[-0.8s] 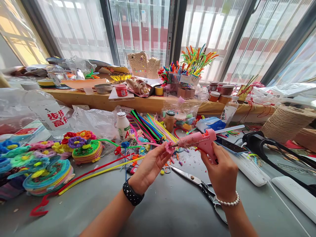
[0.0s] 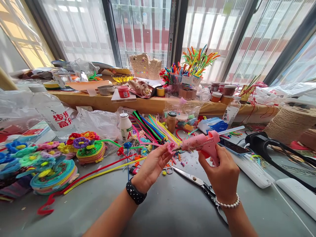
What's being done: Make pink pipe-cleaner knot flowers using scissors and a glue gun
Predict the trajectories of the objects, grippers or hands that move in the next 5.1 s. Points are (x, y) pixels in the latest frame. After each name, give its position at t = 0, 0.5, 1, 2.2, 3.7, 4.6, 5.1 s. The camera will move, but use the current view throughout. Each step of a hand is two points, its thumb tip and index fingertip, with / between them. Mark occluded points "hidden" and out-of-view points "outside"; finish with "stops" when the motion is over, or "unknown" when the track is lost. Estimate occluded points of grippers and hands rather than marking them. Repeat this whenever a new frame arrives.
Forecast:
pink glue gun: (204, 143) (207, 142) (205, 142) (208, 143) (202, 139) (198, 142) (194, 145)
pink pipe-cleaner flower: (171, 148) (172, 149) (171, 149) (172, 149) (168, 146) (163, 148) (160, 150)
left hand: (167, 145)/(170, 144) (167, 146)/(170, 144) (168, 146)/(171, 145) (168, 146)/(171, 145) (164, 144)/(166, 142) (159, 147)/(163, 142) (160, 149)/(160, 145)
right hand: (201, 152)/(211, 145) (204, 151)/(212, 145) (205, 152)/(210, 145) (204, 152)/(213, 148) (199, 148)/(200, 152) (197, 147)/(198, 147) (193, 149)/(197, 150)

